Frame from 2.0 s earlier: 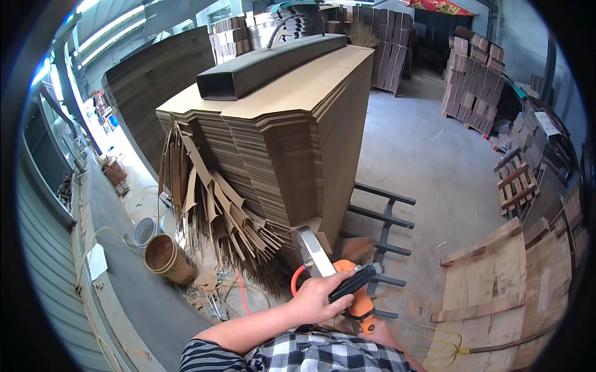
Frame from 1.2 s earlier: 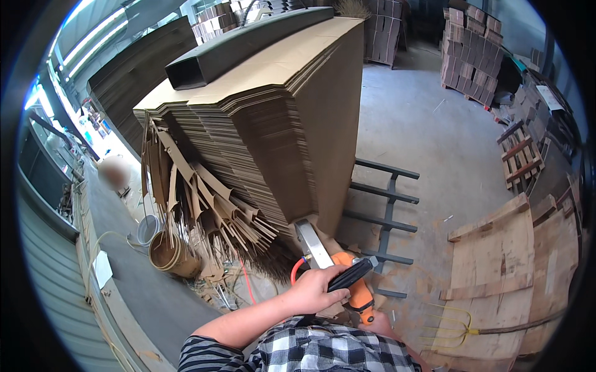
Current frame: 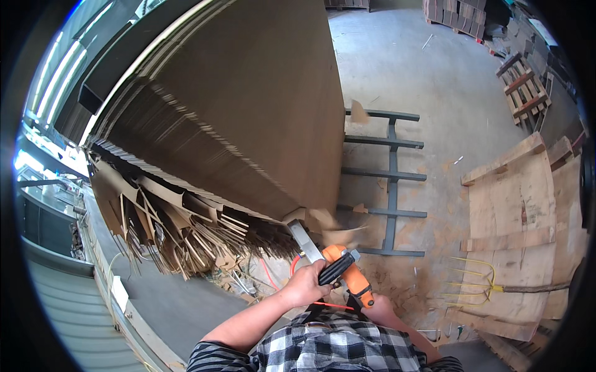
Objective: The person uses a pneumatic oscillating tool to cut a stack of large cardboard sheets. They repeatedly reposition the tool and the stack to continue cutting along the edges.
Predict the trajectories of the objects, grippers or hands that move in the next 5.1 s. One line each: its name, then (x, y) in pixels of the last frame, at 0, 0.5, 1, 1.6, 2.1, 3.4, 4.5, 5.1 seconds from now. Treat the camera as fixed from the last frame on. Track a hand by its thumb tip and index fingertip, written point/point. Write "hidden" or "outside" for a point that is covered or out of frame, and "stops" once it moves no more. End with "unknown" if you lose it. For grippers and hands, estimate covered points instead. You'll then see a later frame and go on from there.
orange pneumatic cutting tool: (337, 259) (339, 255) (342, 256) (345, 257) (344, 255) (349, 246) (413, 227) (417, 166)
left hand: (332, 288)/(329, 272) (329, 276)/(329, 263) (333, 273)/(332, 262) (337, 272)/(337, 263) (335, 266)/(334, 258) (334, 252)/(332, 245) (415, 317)/(418, 294) outside/(509, 355)
right hand: (362, 309)/(369, 303) (360, 301)/(366, 295) (363, 297)/(369, 292) (365, 296)/(370, 292) (366, 290)/(369, 287) (368, 275)/(371, 273) (426, 285)/(430, 278) (435, 250)/(442, 240)

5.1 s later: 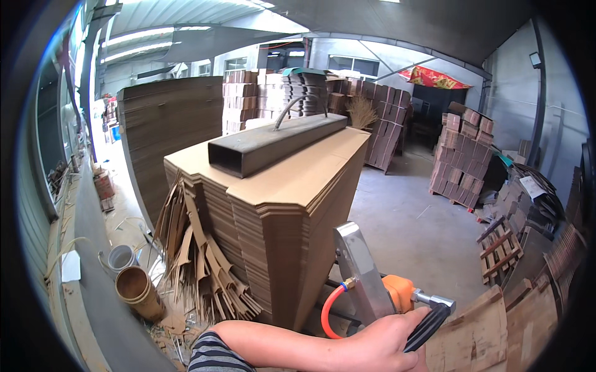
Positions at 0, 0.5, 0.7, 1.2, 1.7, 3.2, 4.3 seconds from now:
orange pneumatic cutting tool: (391, 296) (397, 235) (403, 245) (400, 234) (400, 237) (395, 263) (378, 224)
left hand: (423, 351)/(430, 328) (446, 250)/(438, 247) (434, 220)/(430, 222) (426, 210)/(421, 205) (424, 211)/(418, 204) (417, 245)/(412, 232) (433, 239)/(421, 219)
right hand: (389, 355)/(395, 350) (409, 309)/(411, 303) (410, 290)/(410, 283) (404, 280)/(404, 274) (403, 281)/(402, 274) (394, 300)/(393, 295) (389, 284)/(389, 278)

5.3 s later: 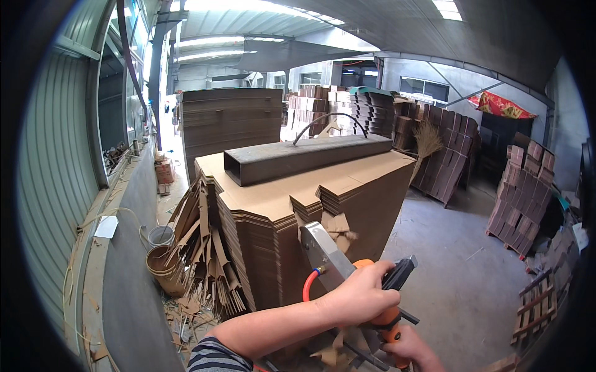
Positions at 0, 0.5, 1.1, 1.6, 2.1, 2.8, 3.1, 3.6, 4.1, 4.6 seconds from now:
orange pneumatic cutting tool: (361, 272) (381, 276) (381, 303) (383, 309) (376, 359) outside outside (416, 349) (401, 285) (381, 287)
left hand: (396, 295)/(396, 272) (418, 305)/(418, 280) (398, 282)/(402, 270) (396, 294)/(397, 278) (373, 344)/(381, 340) (395, 367)/(393, 359) (425, 370)/(420, 360) (435, 340)/(432, 321) (421, 267)/(417, 255) (394, 268)/(392, 256)
right hand: (380, 348)/(383, 339) (381, 351)/(385, 344) (378, 346)/(380, 343) (377, 354)/(381, 350) outside outside outside outside (404, 324)/(407, 319) (387, 333)/(390, 329)

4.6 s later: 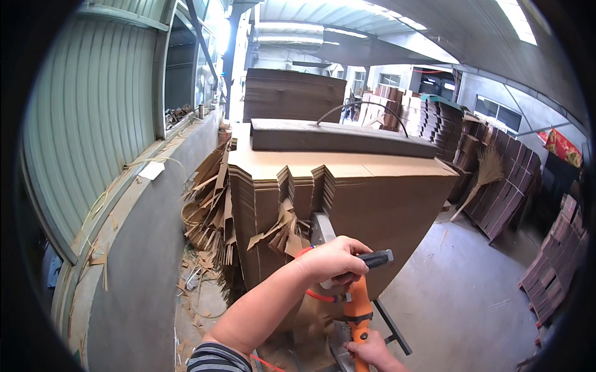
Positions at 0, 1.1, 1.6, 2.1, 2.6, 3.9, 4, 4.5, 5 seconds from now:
orange pneumatic cutting tool: (354, 290) (334, 311) (326, 316) (317, 323) (314, 327) (306, 340) stops
left hand: (363, 270)/(372, 259) (332, 304)/(330, 295) (318, 308)/(320, 298) (311, 319)/(313, 310) (307, 323)/(308, 315) (303, 339)/(300, 332) (302, 339)/(300, 332) (300, 343)/(298, 336) (296, 339)/(295, 333)
right hand: (346, 345)/(352, 342) (326, 357)/(334, 354) (319, 362)/(327, 356) (311, 368)/(314, 364) (311, 366)/(313, 365) (312, 370)/(313, 369) stops

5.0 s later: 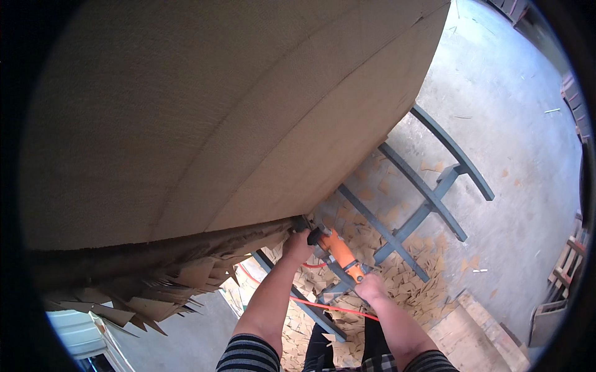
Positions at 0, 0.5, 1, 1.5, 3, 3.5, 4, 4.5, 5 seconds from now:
orange pneumatic cutting tool: (332, 243) (373, 319) hidden hidden outside outside (273, 329) (271, 337) (270, 325)
left hand: (315, 248)/(310, 236) outside/(363, 352) unknown
right hand: (361, 286)/(364, 283) (385, 358)/(396, 353) unknown

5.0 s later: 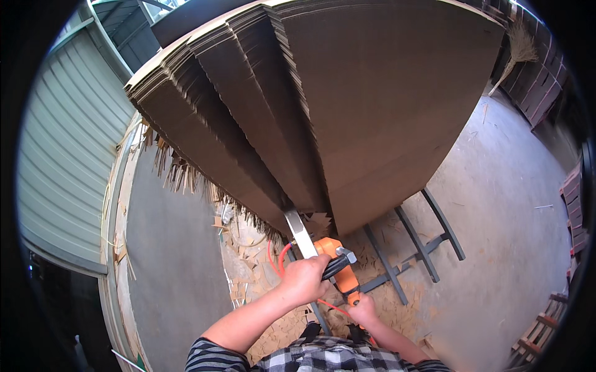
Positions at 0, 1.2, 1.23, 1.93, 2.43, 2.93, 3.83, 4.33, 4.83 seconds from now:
orange pneumatic cutting tool: (334, 259) (333, 264) (333, 264) (338, 266) (338, 266) (339, 268) (336, 266) (351, 302) (384, 334)
left hand: (324, 281)/(326, 264) (327, 276)/(326, 265) (327, 276)/(326, 265) (331, 274)/(329, 264) (332, 271)/(330, 261) (333, 270)/(331, 260) (329, 266)/(327, 258) (347, 307)/(337, 299) (381, 344)/(377, 335)
right hand: (346, 306)/(354, 299) (348, 303)/(353, 297) (348, 303)/(353, 298) (351, 299)/(354, 296) (352, 298)/(355, 295) (352, 298)/(355, 296) (347, 301)/(349, 301) (381, 340)/(383, 334) (405, 370)/(405, 366)

